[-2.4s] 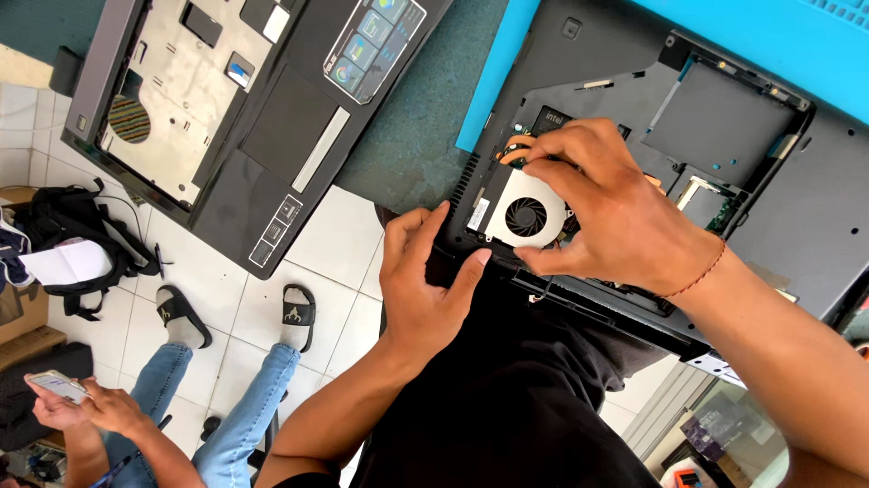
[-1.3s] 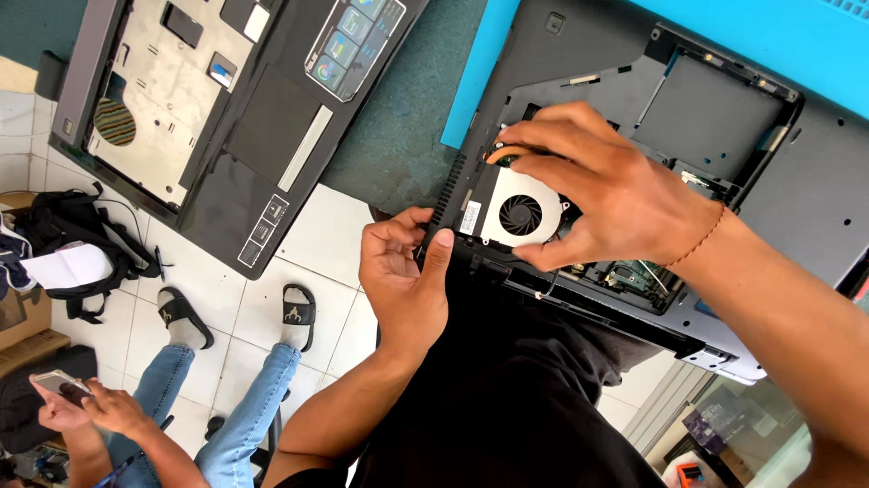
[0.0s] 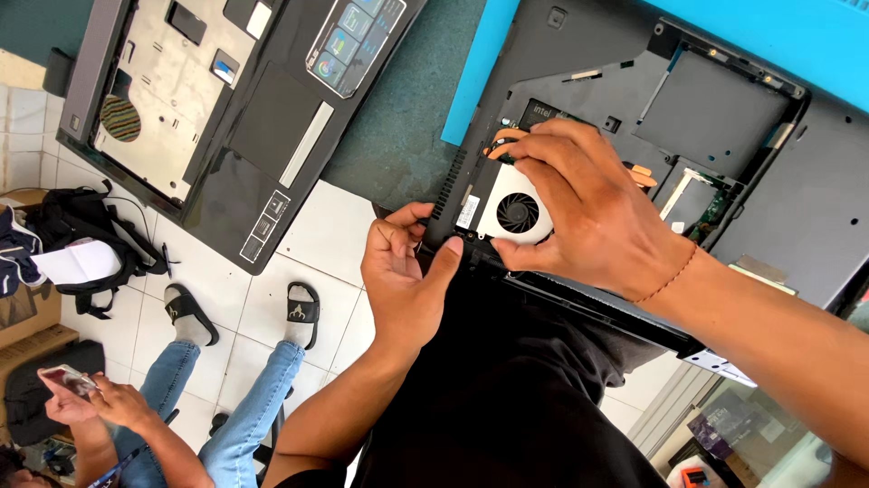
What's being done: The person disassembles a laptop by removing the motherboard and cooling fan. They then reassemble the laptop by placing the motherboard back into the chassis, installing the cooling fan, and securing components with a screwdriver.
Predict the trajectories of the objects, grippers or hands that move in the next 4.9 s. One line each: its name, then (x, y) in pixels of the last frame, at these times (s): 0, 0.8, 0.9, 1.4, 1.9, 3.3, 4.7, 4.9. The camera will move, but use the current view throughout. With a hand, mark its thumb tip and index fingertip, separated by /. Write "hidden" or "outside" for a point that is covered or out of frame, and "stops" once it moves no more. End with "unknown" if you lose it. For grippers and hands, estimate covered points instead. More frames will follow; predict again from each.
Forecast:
cooling fan with copper heat pipes: (517, 205) (636, 269) (644, 278) (654, 310) (640, 345) (649, 250) (523, 207) (518, 204)
left hand: (452, 249)/(407, 261) (477, 253)/(451, 238) (528, 307)/(504, 227) (595, 353)/(615, 283) (578, 403)/(591, 320) (533, 297)/(516, 195) (456, 225)/(450, 178) (456, 226)/(449, 183)
right hand: (492, 232)/(520, 172) (605, 340)/(664, 236) (619, 345)/(672, 253) (636, 369)/(678, 301) (633, 399)/(655, 355) (606, 303)/(679, 218) (508, 228)/(530, 176) (504, 231)/(516, 173)

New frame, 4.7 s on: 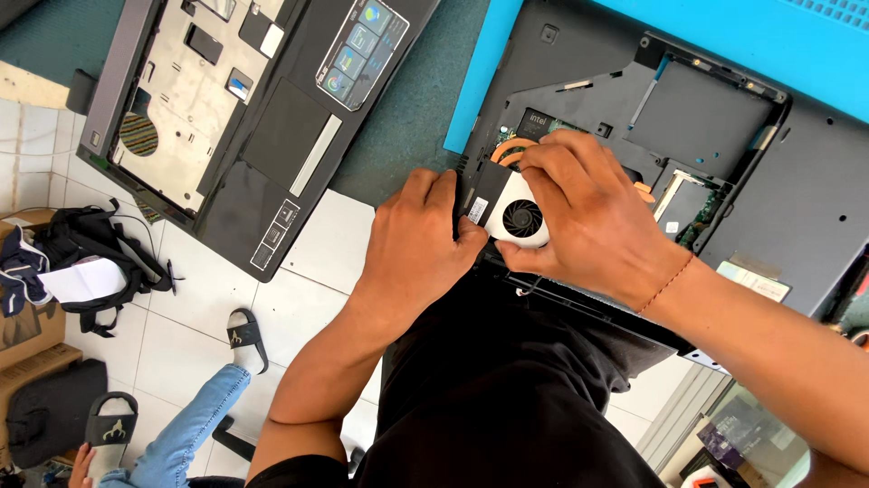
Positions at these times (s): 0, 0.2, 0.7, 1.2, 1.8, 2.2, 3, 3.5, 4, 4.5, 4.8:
cooling fan with copper heat pipes: (521, 209) (517, 206) (508, 202) (514, 200) (514, 202) (509, 204) (509, 205) (540, 196) (540, 202) (547, 206) (544, 210)
left hand: (458, 229)/(451, 184) (458, 229)/(450, 189) (459, 228)/(453, 182) (461, 281)/(424, 237) (465, 277)/(431, 237) (470, 277)/(432, 241) (468, 261)/(432, 235) (538, 245)/(559, 207) (559, 243)/(578, 224) (554, 242)/(577, 222) (550, 237)/(567, 233)
right hand: (508, 229)/(528, 179) (504, 232)/(514, 176) (488, 218)/(507, 167) (524, 241)/(527, 167) (520, 243)/(535, 178) (511, 254)/(530, 179) (535, 247)/(542, 196) (601, 257)/(611, 232) (591, 244)/(598, 243) (589, 256)/(594, 246) (645, 266)/(656, 249)

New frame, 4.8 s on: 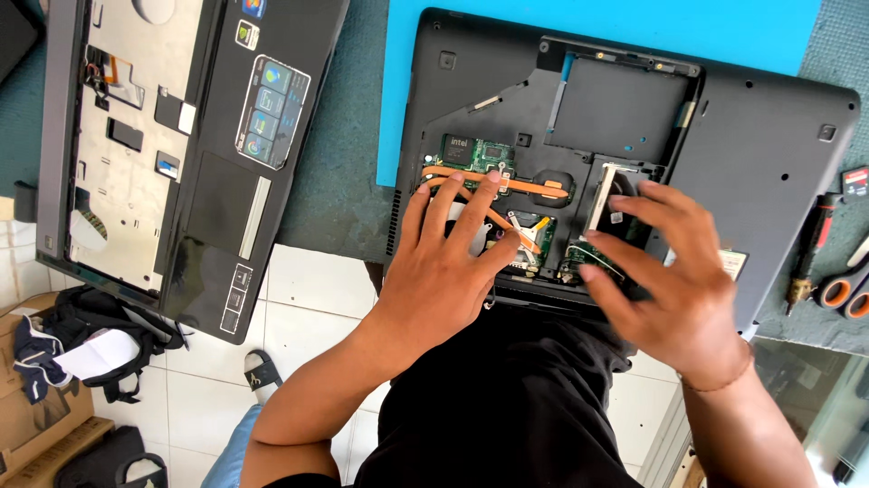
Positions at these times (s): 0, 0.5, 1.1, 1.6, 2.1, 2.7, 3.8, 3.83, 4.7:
cooling fan with copper heat pipes: (479, 228) (478, 210) (454, 226) stops
black and red screwdriver: (815, 241) (815, 241) outside (774, 221) outside outside outside outside (836, 104)
left hand: (493, 252)/(508, 246) (517, 246)/(514, 228) (757, 337)/(788, 283) (723, 296)/(732, 260) (604, 160)/(622, 86) (683, 138)/(690, 41) (682, 146)/(706, 41) (681, 143)/(703, 40) (701, 166)/(710, 139)
right hand: (586, 266)/(593, 248) (842, 262)/(862, 248) (864, 292)/(846, 279) (735, 267)/(736, 230) outside outside outside outside (784, 136)/(807, 110)

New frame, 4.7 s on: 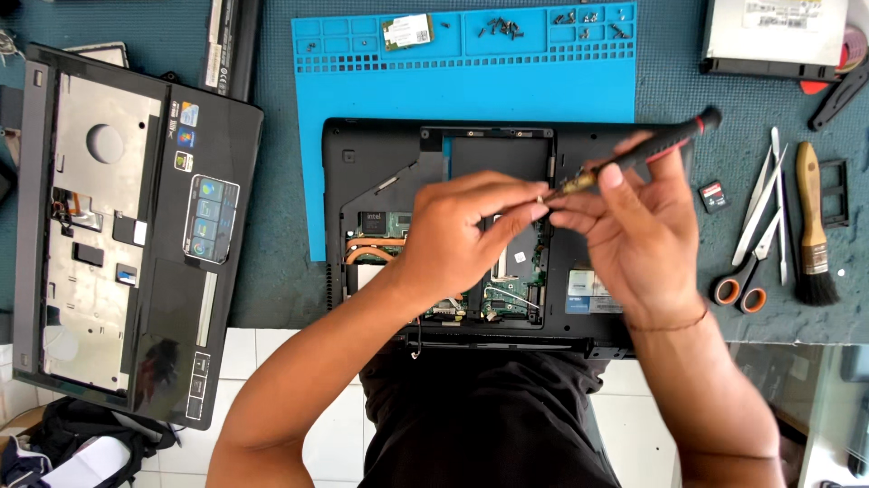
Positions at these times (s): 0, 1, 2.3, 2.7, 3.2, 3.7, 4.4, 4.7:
black and red screwdriver: (641, 152) (577, 306) (561, 259) (548, 260) (549, 270) (615, 272) (721, 261) (717, 259)
small silver screws: (543, 199) (486, 308) (512, 268) (497, 273) (489, 285) (525, 281) hidden hidden
left hand: (544, 217)/(547, 195) (459, 321)/(459, 314) (336, 306)/(334, 335) (436, 316)/(436, 301) (455, 315)/(461, 303) (512, 283)/(514, 285) (591, 236)/(568, 245) (588, 235)/(564, 244)
right hand: (610, 181)/(622, 159) (532, 323)/(571, 296) (539, 277)/(554, 257) (529, 277)/(538, 259) (526, 290)/(539, 264) (593, 289)/(608, 262) (689, 264)/(716, 249) (682, 264)/(708, 245)

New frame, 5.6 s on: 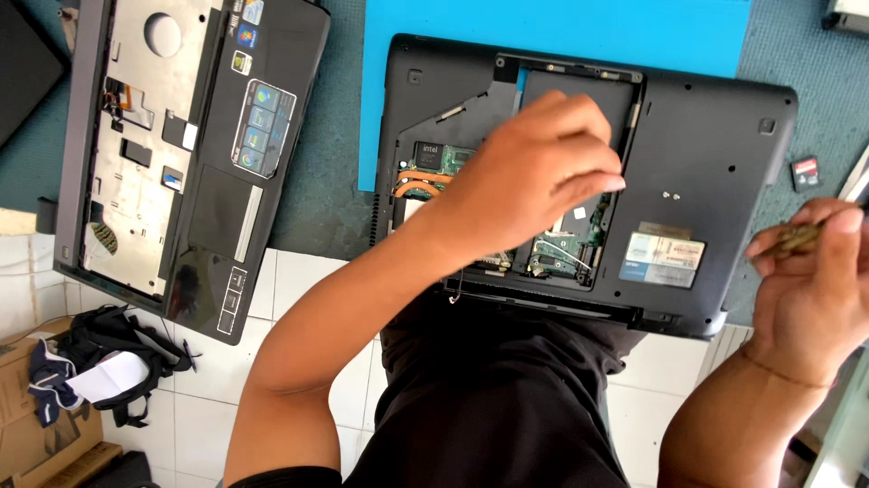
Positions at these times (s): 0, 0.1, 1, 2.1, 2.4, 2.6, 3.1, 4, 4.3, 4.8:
cooling fan with copper heat pipes: (414, 205) (414, 205) (414, 205) (414, 205) (430, 225) (431, 227) (434, 227) (435, 228) (435, 227) (426, 227)
black and red screwdriver: (801, 239) (808, 220) (825, 207) (745, 219) (744, 215) stops
left hand: (622, 187)/(613, 182) (636, 188)/(632, 183) (661, 191)/(652, 191) (376, 234)/(386, 203) (434, 225)/(444, 197) (432, 222)/(441, 202) (431, 227)/(444, 208) (438, 223)/(444, 202) (438, 222)/(444, 203) (431, 218)/(424, 179)
right hand: (853, 222)/(808, 234) (849, 212)/(803, 221) (798, 207)/(819, 186) (778, 209)/(751, 209) stops

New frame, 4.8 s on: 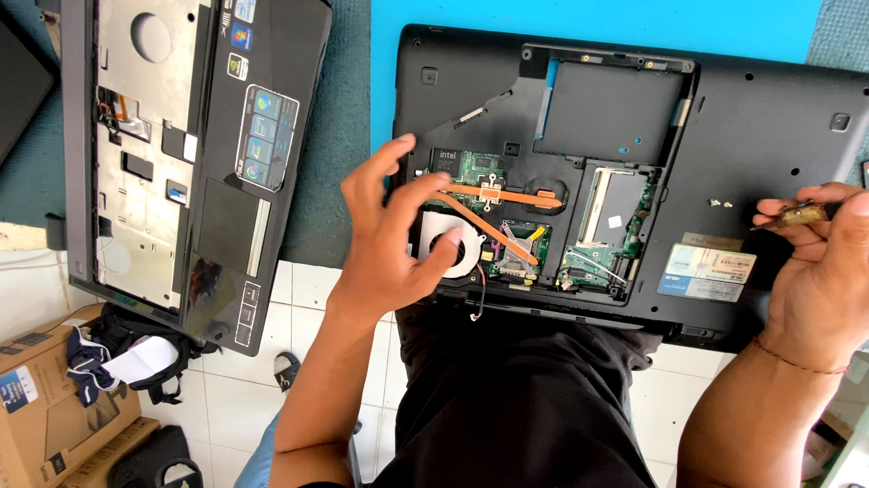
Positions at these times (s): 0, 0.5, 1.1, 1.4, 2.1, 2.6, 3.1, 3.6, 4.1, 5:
black and red screwdriver: (808, 214) (806, 214) (804, 213) (806, 212) (810, 214) outside outside outside outside outside
black ASUS laptop with open underside: (608, 186) (608, 186) (608, 186) (608, 186) (608, 186) (608, 186) (608, 186) (608, 186) (608, 186) (614, 227)
left hand: (457, 231)/(449, 189) (462, 261)/(436, 183) (463, 264)/(438, 201) (465, 262)/(444, 205) (465, 260)/(452, 204) (469, 253)/(454, 199) (472, 260)/(456, 199) (357, 277)/(397, 251) (384, 255)/(424, 262) (375, 272)/(408, 276)
right hand: (862, 210)/(818, 206) (860, 208)/(815, 207) (859, 208)/(817, 205) (866, 206)/(826, 200) outside/(812, 205) (819, 181)/(853, 182) outside outside (774, 343)/(758, 338) (835, 354)/(814, 353)

